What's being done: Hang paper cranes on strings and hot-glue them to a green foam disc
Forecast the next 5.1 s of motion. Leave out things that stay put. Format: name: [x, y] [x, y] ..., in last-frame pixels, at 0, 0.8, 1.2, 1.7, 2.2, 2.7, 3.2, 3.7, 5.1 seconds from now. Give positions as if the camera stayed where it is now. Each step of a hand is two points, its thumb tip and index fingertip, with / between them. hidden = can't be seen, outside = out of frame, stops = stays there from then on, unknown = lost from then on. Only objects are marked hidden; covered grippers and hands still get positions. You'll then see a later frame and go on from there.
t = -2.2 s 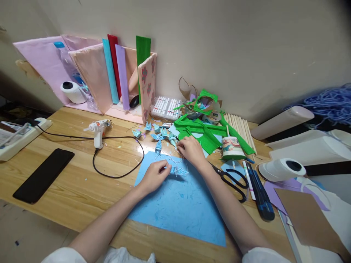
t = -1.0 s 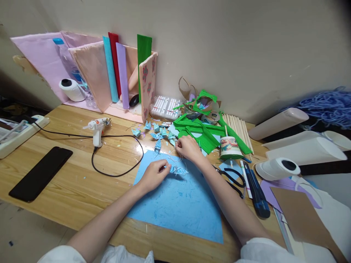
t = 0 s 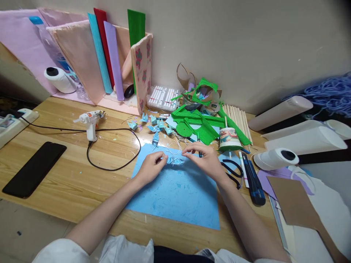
light blue paper crane: [174, 160] [174, 162] [174, 163] [174, 163] [173, 163] [174, 166] [172, 165] [173, 167] [164, 160]
piece of white string: [180, 153] [177, 163] [177, 164] [176, 164] [175, 163] [176, 165] [173, 164] [173, 167] hidden
left hand: [168, 156]/[164, 165] [170, 158]/[165, 166] [170, 158]/[165, 167] [170, 159]/[166, 167] [170, 158]/[167, 167] [171, 160]/[165, 168] [171, 160]/[166, 169] [172, 161]/[167, 171] [158, 153]/[152, 162]
right hand: [184, 153]/[183, 154] [183, 164]/[179, 166] [184, 165]/[180, 166] [181, 166]/[177, 165] [180, 166]/[177, 166] [183, 166]/[180, 167] [177, 165]/[176, 167] [175, 168]/[176, 170] [185, 153]/[179, 154]

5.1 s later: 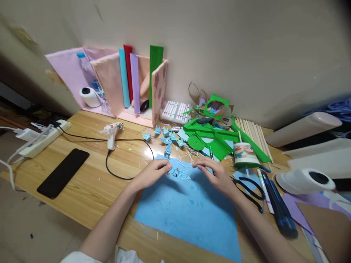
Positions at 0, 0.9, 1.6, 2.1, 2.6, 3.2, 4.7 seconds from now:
white hot glue gun: [112, 132] [112, 132] [112, 132] [112, 132] [119, 146] [130, 167] [125, 165]
light blue paper crane: [177, 172] [159, 142] stops
mint green paper crane: [146, 137] [146, 137] [128, 150] [97, 162] [90, 160] [98, 162] [90, 162]
left hand: [172, 164]/[166, 174] [143, 132]/[141, 135] [129, 155]/[129, 156] [89, 161]/[93, 164] [78, 163]/[82, 167] [89, 161]/[91, 164] [80, 161]/[81, 165]
right hand: [198, 166]/[192, 167] [178, 163]/[177, 166] [132, 150]/[135, 158] [100, 158]/[108, 167] unknown

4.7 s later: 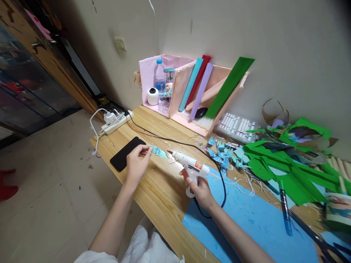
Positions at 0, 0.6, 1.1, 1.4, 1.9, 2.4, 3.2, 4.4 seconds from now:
white hot glue gun: [189, 166] [167, 130] stops
mint green paper crane: [159, 152] [165, 160] [225, 190] [242, 206] [243, 207] [242, 206] [237, 197] [239, 202]
left hand: [153, 149]/[151, 152] [162, 156]/[156, 155] [222, 180]/[214, 181] [241, 194]/[234, 195] [241, 195]/[234, 196] [239, 193]/[232, 195] [234, 186]/[228, 188] [233, 191]/[227, 194]
right hand: [187, 176]/[181, 174] [159, 141]/[164, 135] [255, 179]/[252, 179] [247, 183]/[247, 183] [250, 179]/[248, 180] [315, 189]/[312, 187] [258, 215]/[258, 216] [250, 211]/[248, 211]

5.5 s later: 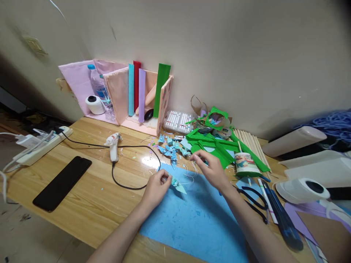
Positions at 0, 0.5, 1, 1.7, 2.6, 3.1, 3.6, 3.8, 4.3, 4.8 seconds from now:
right hand: [195, 157]/[193, 161] [159, 141]/[159, 143] [173, 133]/[171, 134] [182, 138]/[178, 140] [176, 135]/[175, 136] [176, 135]/[176, 136] [178, 136]/[173, 135] [178, 136]/[173, 134] [176, 134]/[175, 136] [181, 133]/[181, 137]

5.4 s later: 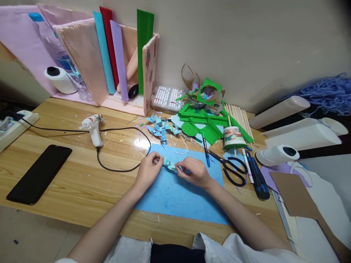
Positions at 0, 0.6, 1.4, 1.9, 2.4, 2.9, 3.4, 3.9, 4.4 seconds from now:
mint green paper crane: [169, 165] [168, 163] [167, 163] [167, 163] [167, 163] [168, 164] [168, 163] [163, 160] [147, 130]
left hand: [164, 158]/[163, 162] [165, 158]/[164, 163] [165, 159]/[163, 163] [165, 159]/[163, 163] [165, 159]/[164, 163] [165, 159]/[164, 163] [165, 159]/[164, 162] [159, 149]/[158, 153] [144, 124]/[144, 127]
right hand: [178, 167]/[175, 168] [173, 168]/[174, 170] [171, 168]/[170, 166] [171, 166]/[169, 166] [169, 164]/[170, 165] [171, 163]/[172, 165] [172, 164]/[171, 165] [172, 167]/[165, 164] [167, 149]/[166, 152]

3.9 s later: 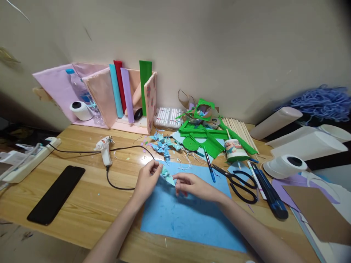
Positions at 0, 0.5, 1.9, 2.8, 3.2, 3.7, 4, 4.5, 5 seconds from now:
white hot glue gun: [104, 148] [104, 148] [104, 148] [104, 148] [105, 150] [127, 170] [133, 179] stops
mint green paper crane: [167, 176] [152, 147] hidden hidden hidden hidden hidden hidden hidden
turquoise paper crane: hidden hidden hidden [142, 176] [92, 188] [96, 181] [103, 177] [104, 181] [104, 183]
left hand: [163, 165]/[162, 170] [149, 143]/[149, 145] [166, 139]/[166, 140] [135, 175]/[134, 171] [80, 192]/[79, 188] [85, 180]/[88, 175] [94, 175]/[98, 170] [96, 179]/[100, 173] [96, 180]/[100, 174]
right hand: [175, 183]/[169, 180] [170, 165]/[170, 168] [192, 147]/[189, 147] [158, 169]/[154, 171] [99, 159]/[104, 155] [123, 183]/[122, 182] [133, 191]/[133, 191] [131, 192]/[133, 196] [131, 193]/[134, 197]

